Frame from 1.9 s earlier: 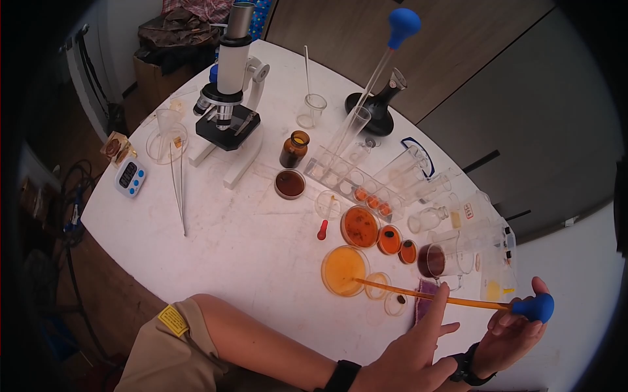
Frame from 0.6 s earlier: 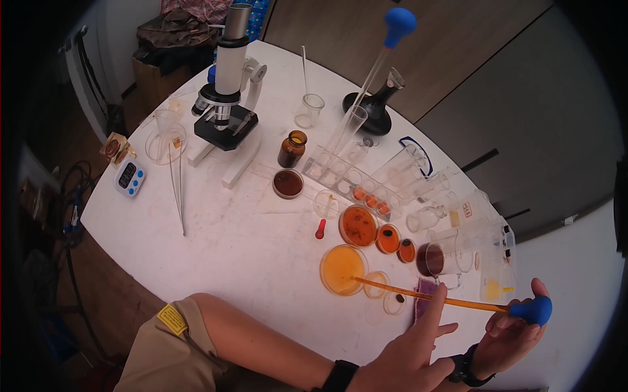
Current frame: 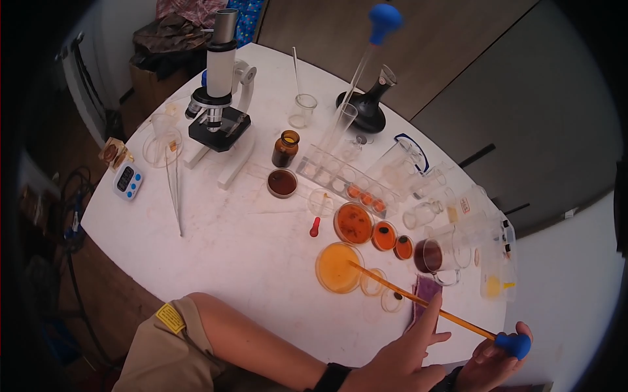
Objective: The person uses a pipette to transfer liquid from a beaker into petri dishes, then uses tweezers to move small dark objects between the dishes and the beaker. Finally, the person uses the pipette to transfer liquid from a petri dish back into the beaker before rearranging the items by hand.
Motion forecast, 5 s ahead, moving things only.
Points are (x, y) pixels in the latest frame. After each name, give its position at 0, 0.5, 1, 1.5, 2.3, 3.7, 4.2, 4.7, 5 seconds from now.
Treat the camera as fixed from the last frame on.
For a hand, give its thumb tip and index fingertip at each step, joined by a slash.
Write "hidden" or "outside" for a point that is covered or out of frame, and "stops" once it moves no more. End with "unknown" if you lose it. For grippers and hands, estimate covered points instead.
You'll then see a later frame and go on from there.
glass pipette with blue bulb: (444, 314) (421, 319) (470, 318) (493, 327) (491, 326) (497, 320) stops
left hand: (436, 367)/(436, 297) (425, 380)/(437, 321) (464, 377)/(484, 333) (484, 373)/(499, 336) (486, 362)/(494, 325) (490, 358)/(499, 316) unknown
right hand: (516, 360)/(521, 321) (472, 388)/(471, 364) outside/(467, 384) outside outside/(508, 387) outside/(523, 377) stops

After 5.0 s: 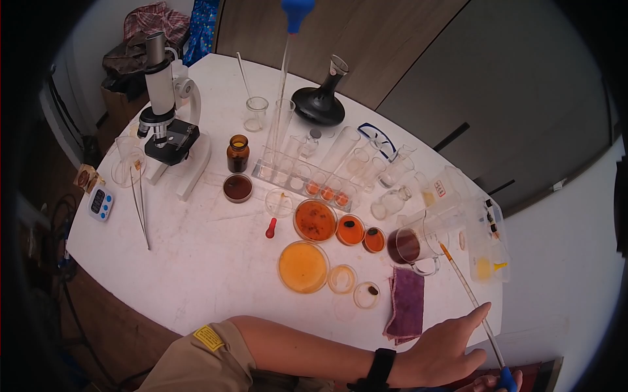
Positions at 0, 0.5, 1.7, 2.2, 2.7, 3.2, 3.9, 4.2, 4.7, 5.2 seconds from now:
glass pipette with blue bulb: (479, 312) (479, 311) (479, 314) (478, 311) (478, 307) (412, 322) (399, 320) (401, 305) (388, 274) (379, 259)
left hand: (476, 353)/(485, 306) (477, 355)/(484, 309) (475, 353)/(481, 303) (474, 352)/(480, 302) (475, 361)/(486, 310) (417, 380)/(438, 325) (383, 366)/(401, 303) (381, 361)/(385, 285) (380, 348)/(370, 259) (373, 336)/(358, 245)
right hand: (509, 391)/(519, 370) (508, 390)/(519, 369) outside/(515, 374) outside/(516, 373) outside/(512, 376) (490, 388)/(491, 358) (469, 385)/(483, 339) (481, 354)/(491, 316) (507, 289)/(502, 257) (505, 260)/(500, 231)

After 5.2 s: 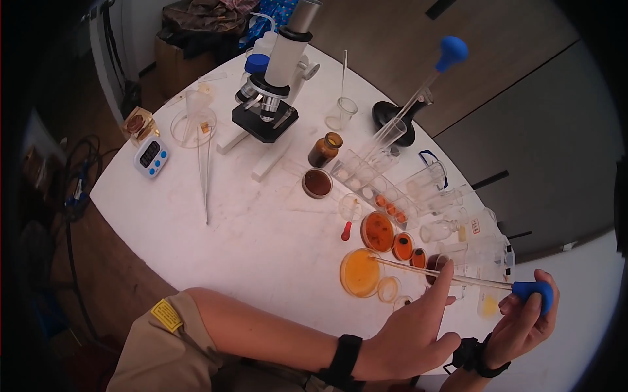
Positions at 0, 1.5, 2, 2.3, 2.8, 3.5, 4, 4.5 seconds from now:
glass pipette with blue bulb: (461, 279) (458, 255) (458, 256) (458, 255) (458, 253) stops
left hand: (450, 337)/(444, 266) (449, 319)/(441, 247) (449, 321)/(442, 247) (449, 320)/(441, 248) (450, 314)/(441, 243) (451, 311)/(442, 240) stops
right hand: (539, 294)/(538, 274) (547, 242)/(541, 225) (548, 244)/(545, 222) (546, 242)/(542, 224) (547, 239)/(543, 221) stops

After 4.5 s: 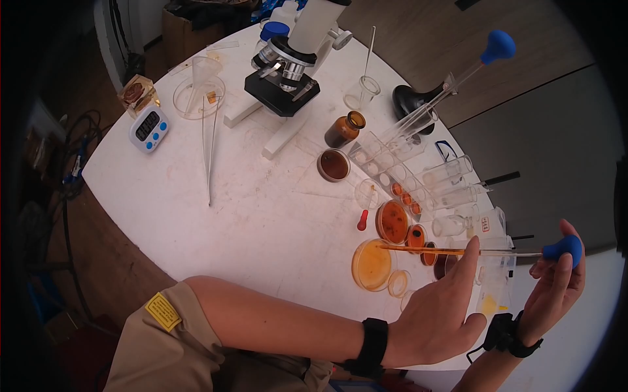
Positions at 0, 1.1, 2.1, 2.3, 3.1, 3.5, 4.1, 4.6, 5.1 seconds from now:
glass pipette with blue bulb: (483, 253) (482, 253) (482, 255) (482, 258) (458, 328) (446, 352) (490, 356) (497, 346) (501, 339)
right hand: (567, 253)/(563, 231) (567, 256)/(562, 233) (568, 257)/(565, 228) (568, 264)/(562, 237) (494, 380)/(498, 350) outside/(454, 378) outside outside outside

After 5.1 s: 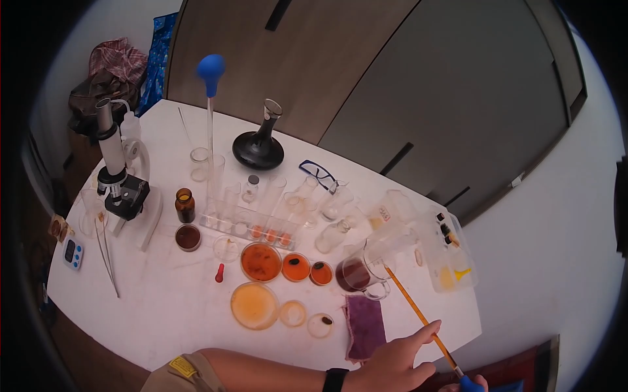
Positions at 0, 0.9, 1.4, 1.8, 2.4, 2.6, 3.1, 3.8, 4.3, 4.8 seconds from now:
glass pipette with blue bulb: (429, 326) (429, 325) (428, 324) (428, 324) (427, 324) (427, 324) (427, 324) (423, 317) (369, 336) (361, 329)
right hand: outside/(480, 374) outside/(486, 373) outside/(485, 373) outside/(485, 373) outside/(487, 372) outside/(488, 372) outside/(486, 374) outside/(498, 372) (484, 369)/(485, 332) (470, 340)/(467, 307)

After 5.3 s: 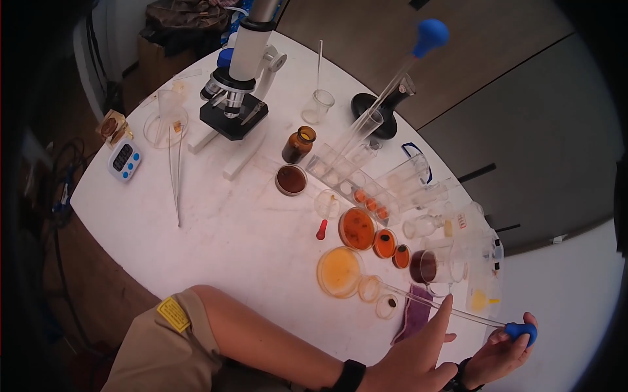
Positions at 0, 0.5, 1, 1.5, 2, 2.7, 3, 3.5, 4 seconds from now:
glass pipette with blue bulb: (456, 313) (456, 307) (454, 305) (450, 296) (449, 287) (445, 281) (444, 275) (444, 270) (445, 265)
left hand: (446, 367)/(445, 301) (446, 366)/(447, 295) (448, 364)/(445, 293) (447, 358)/(438, 282) (447, 347)/(436, 272) (446, 340)/(430, 264) (449, 334)/(431, 261) (451, 326)/(430, 255) (455, 319)/(429, 252)
right hand: (531, 332)/(532, 313) (535, 325)/(537, 302) (539, 322)/(544, 295) (538, 317)/(545, 292) (540, 305)/(546, 277) (536, 296)/(535, 272) (538, 283)/(538, 255) (537, 269)/(538, 242) (535, 273)/(537, 249)

